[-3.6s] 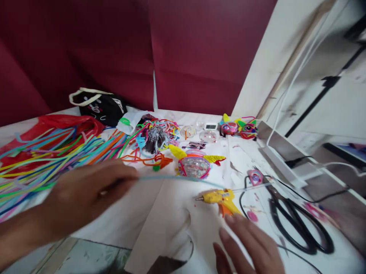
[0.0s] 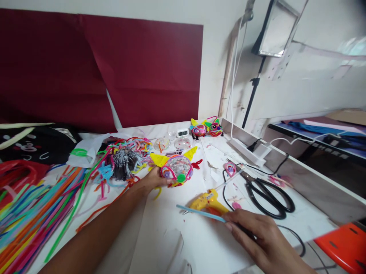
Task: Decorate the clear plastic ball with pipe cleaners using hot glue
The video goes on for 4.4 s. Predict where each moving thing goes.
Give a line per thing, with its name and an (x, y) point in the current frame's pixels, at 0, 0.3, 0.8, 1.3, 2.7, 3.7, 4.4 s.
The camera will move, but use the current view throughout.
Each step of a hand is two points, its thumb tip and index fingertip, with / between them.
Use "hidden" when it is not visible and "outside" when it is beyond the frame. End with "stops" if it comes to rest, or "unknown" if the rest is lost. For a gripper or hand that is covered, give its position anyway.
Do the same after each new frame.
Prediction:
clear plastic ball decorated with pipe cleaners and yellow ears: (178, 169) (177, 168) (177, 167) (173, 164) (142, 164) (151, 168) (157, 174)
light blue pipe cleaner: (214, 217) (218, 217) (197, 163) (180, 160) (193, 182) (176, 184) (176, 184)
yellow hot glue gun: (208, 200) (208, 200) (208, 200) (208, 200) (208, 200) (207, 176) (205, 142)
left hand: (174, 182)/(174, 168) (172, 178)/(170, 171) (170, 177)/(168, 168) (169, 173)/(171, 161) (138, 171)/(139, 158) (144, 176)/(146, 160) (153, 191)/(146, 171)
right hand: (230, 227)/(219, 223) (231, 226)/(221, 222) (200, 172)/(202, 179) (181, 168)/(187, 172) (209, 183)/(208, 189) (218, 192)/(217, 189) (195, 160)/(200, 154)

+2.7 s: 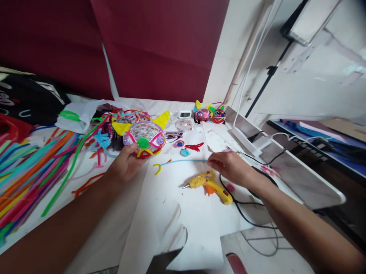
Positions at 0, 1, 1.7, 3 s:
clear plastic ball decorated with pipe cleaners and yellow ears: (144, 137) (153, 141) (158, 149) (156, 152)
light blue pipe cleaner: (197, 160) (180, 159) (180, 159) hidden
yellow hot glue gun: (206, 181) (213, 156) (223, 118) (188, 167)
left hand: (140, 142)/(140, 130) (148, 148)/(148, 134) (155, 164)/(147, 145) (166, 169)/(140, 135)
right hand: (211, 164)/(208, 169) (223, 170)/(220, 169) (210, 137)/(213, 132) (185, 168)/(186, 160)

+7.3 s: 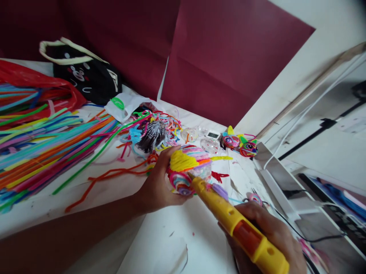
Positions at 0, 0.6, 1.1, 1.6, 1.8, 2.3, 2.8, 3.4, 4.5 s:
clear plastic ball decorated with pipe cleaners and yellow ears: (190, 170) (186, 169) (187, 169) (187, 169) (187, 169) (188, 169) (187, 168) (187, 169) (185, 161)
yellow hot glue gun: (234, 222) (251, 213) (256, 205) (256, 203) (255, 202) (256, 206) (256, 200) (257, 194) (249, 212)
left hand: (193, 193)/(180, 148) (188, 191)/(178, 147) (185, 191)/(177, 149) (185, 192)/(180, 150) (186, 190)/(179, 151) (185, 192)/(181, 158) (186, 190)/(178, 157) (188, 190)/(178, 147) (188, 181)/(174, 148)
right hand: (225, 220)/(228, 213) (241, 209)/(246, 205) (247, 214)/(254, 199) unknown

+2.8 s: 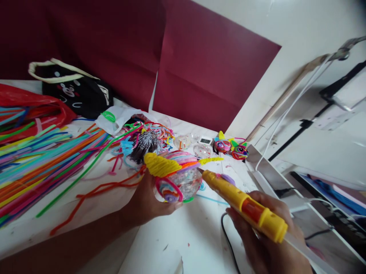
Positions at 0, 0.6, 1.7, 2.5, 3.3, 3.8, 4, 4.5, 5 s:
clear plastic ball decorated with pipe cleaners and yellow ears: (178, 177) (178, 177) (176, 170) (176, 170) (174, 169) (178, 174) (179, 175) stops
light blue pipe cleaner: (213, 200) (213, 200) hidden hidden (207, 207) (199, 183) (189, 179) (181, 178) (245, 183)
yellow hot glue gun: (241, 202) (242, 197) (239, 215) (209, 242) stops
left hand: (179, 200)/(170, 166) (181, 199)/(169, 157) (180, 190)/(165, 159) (180, 189)/(164, 155) (177, 188)/(164, 156) (180, 195)/(165, 155) (181, 195)/(165, 155) (182, 198)/(168, 157) (182, 199)/(169, 158)
right hand: (234, 216)/(239, 199) (234, 209)/(241, 196) (232, 227)/(233, 233) (196, 199)/(194, 198) (223, 211)/(207, 208) (203, 189)/(196, 181) (199, 181)/(194, 180) (192, 179)/(190, 178) (191, 178)/(188, 179)

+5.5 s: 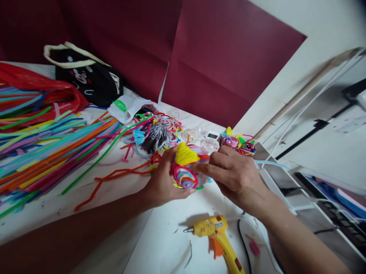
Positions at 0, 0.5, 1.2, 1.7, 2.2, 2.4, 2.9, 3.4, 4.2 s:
light blue pipe cleaner: (260, 162) (261, 161) (255, 163) (202, 168) (199, 166) (201, 165) (205, 165) (206, 165) (209, 168)
left hand: (193, 188)/(180, 147) (196, 191)/(186, 151) (185, 172)/(186, 153) (183, 171)/(181, 152) (182, 171)/(181, 151) (181, 171)/(180, 151) (181, 171)/(179, 149) stops
right hand: (209, 167)/(196, 171) (206, 170)/(197, 173) (200, 172)/(194, 177) (204, 171)/(205, 174) (204, 170)/(205, 173) (206, 169)/(207, 173) (210, 166)/(213, 172) (211, 166)/(215, 174) (215, 170)/(214, 175)

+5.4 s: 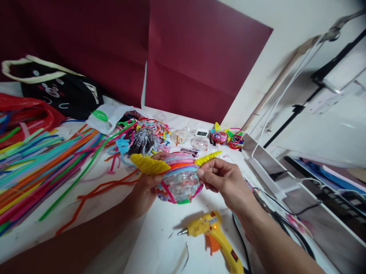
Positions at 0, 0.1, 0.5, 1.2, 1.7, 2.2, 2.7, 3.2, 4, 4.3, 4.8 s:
clear plastic ball decorated with pipe cleaners and yellow ears: (179, 178) (179, 178) (180, 179) (177, 176) (180, 180) (179, 177) (184, 156) (203, 139) (208, 135) (212, 137) (226, 142)
light blue pipe cleaner: (192, 169) (192, 169) (192, 169) (190, 164) (192, 169) (190, 165) (199, 143) (221, 126) (226, 122) (228, 124) (244, 126)
left hand: (163, 175)/(168, 154) (163, 175)/(169, 154) (163, 175)/(171, 156) (158, 173)/(165, 151) (162, 177)/(169, 154) (162, 170)/(168, 153) (169, 147)/(177, 141) (188, 127)/(193, 122) (189, 124)/(195, 116) (194, 125)/(199, 119) (210, 128)/(215, 106)
right hand: (194, 176)/(203, 174) (194, 176)/(203, 174) (195, 178)/(205, 176) (193, 172)/(208, 170) (195, 177)/(199, 173) (193, 172)/(194, 171) (200, 147)/(199, 152) (224, 129)/(220, 134) (230, 127)/(224, 132) (232, 128)/(226, 132) (252, 130)/(240, 129)

